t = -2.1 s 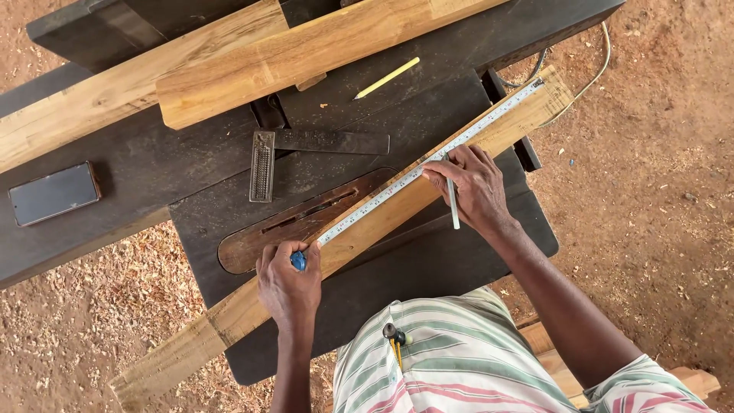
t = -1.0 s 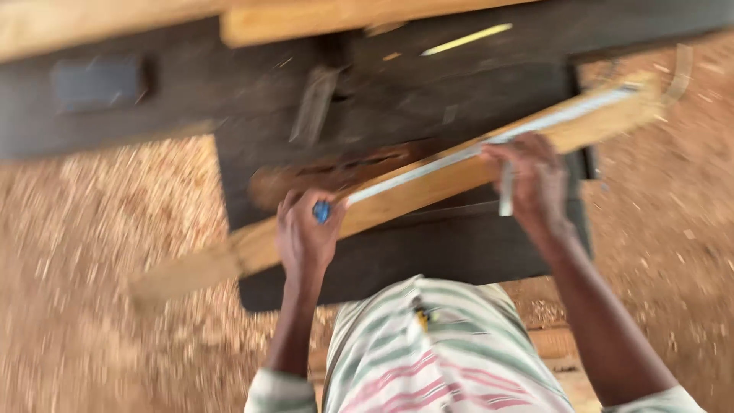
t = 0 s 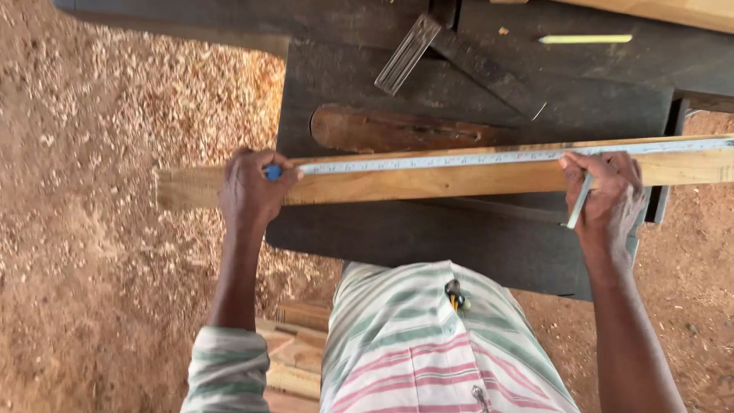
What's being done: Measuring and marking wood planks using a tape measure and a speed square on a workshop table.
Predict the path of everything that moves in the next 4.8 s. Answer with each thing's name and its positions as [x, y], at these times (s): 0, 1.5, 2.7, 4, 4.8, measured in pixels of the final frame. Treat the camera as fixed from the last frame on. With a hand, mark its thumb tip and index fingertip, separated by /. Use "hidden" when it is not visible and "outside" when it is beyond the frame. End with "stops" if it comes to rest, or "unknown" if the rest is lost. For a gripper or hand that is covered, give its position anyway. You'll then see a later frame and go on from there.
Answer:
blue tape measure: [272, 172] [282, 171] [285, 170] stops
pale green pencil: [580, 196] [448, 148] [376, 175] [492, 145] [507, 170]
left hand: [301, 175]/[286, 171] [309, 171]/[295, 168] [312, 173]/[298, 167] [311, 168]/[300, 159] [311, 177]/[297, 169]
right hand: [564, 165]/[571, 160] [417, 142]/[412, 139] [348, 173]/[356, 167] [461, 112]/[456, 109] [482, 160]/[491, 144]

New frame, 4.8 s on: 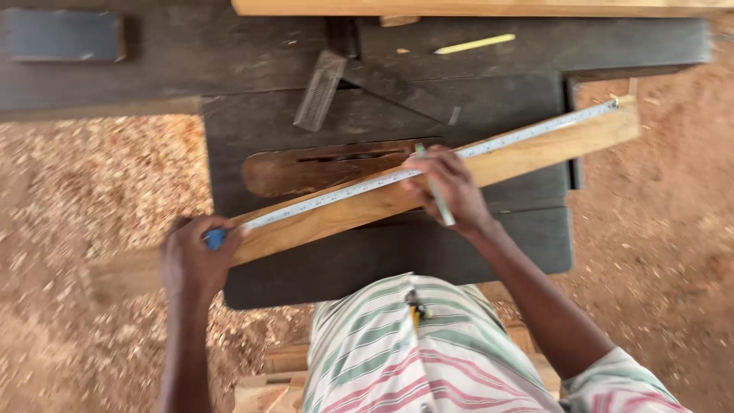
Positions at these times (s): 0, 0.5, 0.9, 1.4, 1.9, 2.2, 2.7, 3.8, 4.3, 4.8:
blue tape measure: [214, 239] [281, 136] [253, 142] [211, 150] stops
dark metal try square: [361, 78] [368, 75] [303, 120] [260, 222] [292, 221] [293, 224] [292, 223] [289, 225] [288, 228] [289, 231]
pale green pencil: [434, 186] [410, 79] [359, 141] [381, 209] [408, 196] [365, 206] [325, 215] [325, 223] [371, 237] [360, 236]
left hand: [245, 234]/[229, 229] [319, 137]/[284, 105] [268, 132]/[251, 125] [222, 193]/[227, 188] [294, 232]/[272, 170] [298, 235]/[274, 171] [298, 236]/[275, 172] [295, 235]/[273, 171] [290, 230]/[275, 170] [278, 209]/[272, 181]
right hand: [408, 181]/[413, 165] [386, 98]/[396, 68] [322, 152]/[334, 117] [370, 243]/[349, 187] [386, 188]/[377, 166] [340, 209]/[338, 199] [309, 219]/[307, 205] [308, 225]/[306, 210] [342, 234]/[341, 220] [339, 238]/[340, 219]

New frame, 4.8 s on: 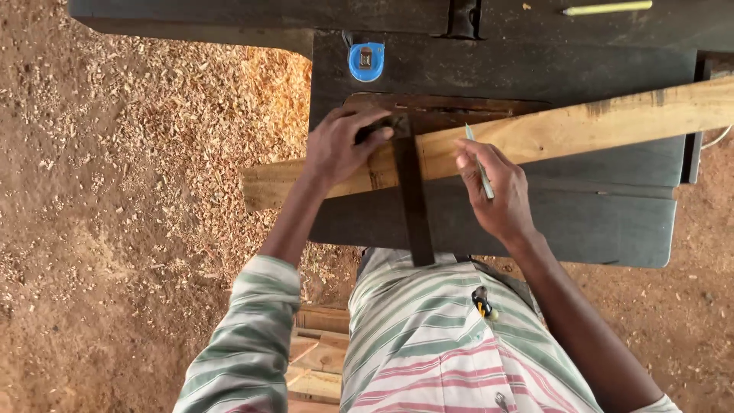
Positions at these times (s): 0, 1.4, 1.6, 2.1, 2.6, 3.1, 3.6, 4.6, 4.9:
blue tape measure: [366, 61] [325, 174] [248, 181] [240, 169] [240, 174] [242, 174] [251, 176] stops
dark metal try square: [405, 154] [499, 41] stops
pale green pencil: [479, 163] [425, 109] [451, 82] [448, 102] [450, 107] [458, 91] [443, 114] [446, 143] [445, 144]
left hand: [392, 134]/[386, 109] [334, 173]/[319, 164] [269, 178]/[262, 167] [269, 168]/[260, 158] [269, 170]/[261, 160] [272, 171]/[265, 163] [279, 172]/[272, 166] stops
right hand: [459, 162]/[458, 146] [416, 137]/[420, 137] [439, 116]/[443, 112] [436, 126]/[437, 120] [435, 128]/[436, 120] [446, 128]/[443, 108] [435, 95]/[422, 114] [412, 145]/[418, 139] [410, 147]/[417, 143]

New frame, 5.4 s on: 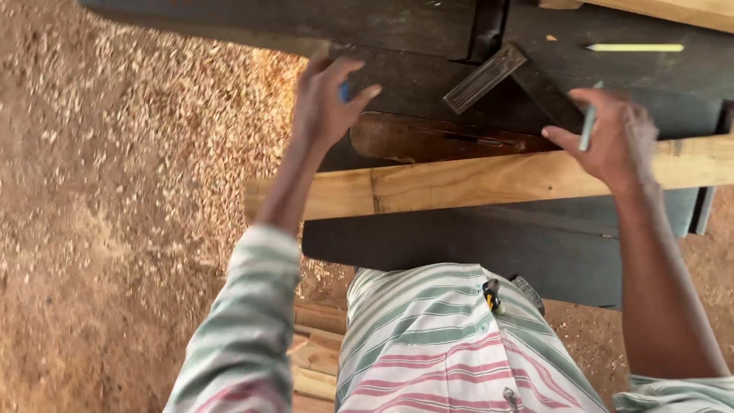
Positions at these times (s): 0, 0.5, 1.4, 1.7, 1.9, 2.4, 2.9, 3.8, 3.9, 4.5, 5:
long wooden plank: [516, 178] [516, 178] [516, 178] [516, 178] [516, 178] [516, 178] [484, 170] [474, 179] [472, 184] [484, 183] [484, 183]
blue tape measure: [343, 91] [349, 68] stops
dark metal try square: [530, 78] [396, 133] [387, 177] [389, 177] [388, 176] [389, 178] [295, 164] [351, 159] [374, 179] [400, 183] [399, 186]
pale green pencil: [589, 117] [446, 203] [431, 184] [421, 178] [417, 191] [410, 189] [540, 169] [554, 186] [541, 200] [513, 204] [441, 211]
left hand: [377, 92]/[356, 63] [379, 125]/[363, 97] [380, 179]/[369, 127] [382, 180]/[370, 129] [382, 178]/[369, 127] [381, 177]/[373, 125] [278, 165]/[258, 153] [325, 158]/[314, 136] [357, 172]/[348, 142] [393, 200]/[386, 131] [393, 199]/[382, 133]
right hand: [547, 128]/[580, 94] [411, 201]/[428, 165] [413, 173]/[412, 159] [405, 167]/[406, 156] [405, 179]/[404, 168] [403, 173]/[402, 158] [509, 198]/[521, 138] [506, 192]/[530, 178] [512, 189]/[516, 174] [489, 176]/[480, 167] [420, 195]/[418, 180]

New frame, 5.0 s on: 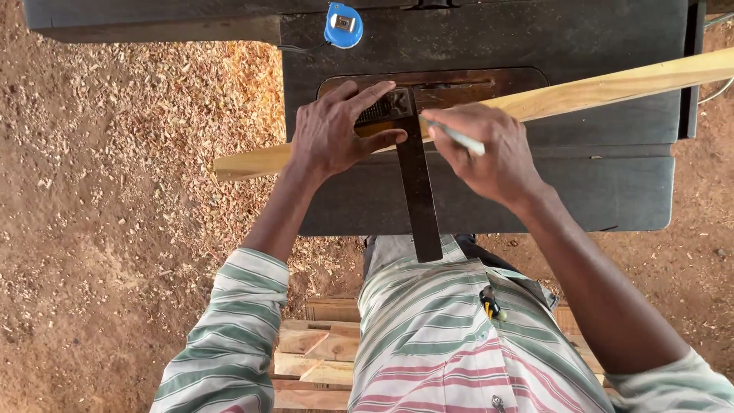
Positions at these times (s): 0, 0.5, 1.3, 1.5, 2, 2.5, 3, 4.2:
long wooden plank: [502, 109] [502, 109] [537, 116] [523, 120] [503, 121] [524, 103] stops
dark metal try square: [409, 134] [409, 133] [413, 155] [405, 165] [397, 152] [418, 122] [425, 116] [430, 121]
pale green pencil: [455, 135] [463, 154] [565, 218] [578, 226] stops
yellow pencil: hidden hidden hidden hidden hidden hidden [631, 48] [485, 161]
left hand: [405, 147]/[385, 82] [405, 147]/[386, 84] [408, 163]/[389, 111] [404, 165]/[381, 122] [397, 149]/[369, 107] [423, 121]/[393, 75] [427, 127]/[400, 71] [430, 126]/[401, 79]
right hand: [433, 134]/[429, 122] [437, 148]/[433, 135] [655, 149]/[680, 135] [636, 127]/[694, 99] [558, 139]/[576, 69] unknown

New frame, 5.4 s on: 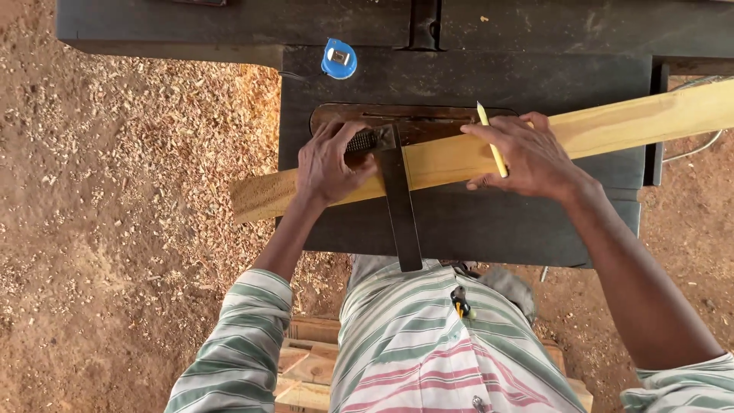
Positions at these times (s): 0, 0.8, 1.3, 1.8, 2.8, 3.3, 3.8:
long wooden plank: [505, 149] [477, 165] [464, 130] [506, 122] [506, 122] [506, 122] [502, 128]
dark metal try square: [392, 164] [342, 153] [385, 152] [388, 146] [400, 150] [419, 155] [305, 222]
yellow pencil: [492, 140] [489, 152] [492, 121] [480, 136] [446, 146] [593, 156] hidden
left hand: [369, 159]/[360, 127] [317, 149]/[298, 137] [378, 147]/[354, 109] [380, 147]/[361, 100] [392, 146]/[374, 104] [407, 147]/[389, 110] [307, 196]/[299, 215]
right hand: [470, 193]/[467, 125] [453, 187]/[484, 161] [451, 146]/[472, 126] [456, 119]/[447, 113] [422, 142]/[420, 123] [563, 136]/[544, 136] outside

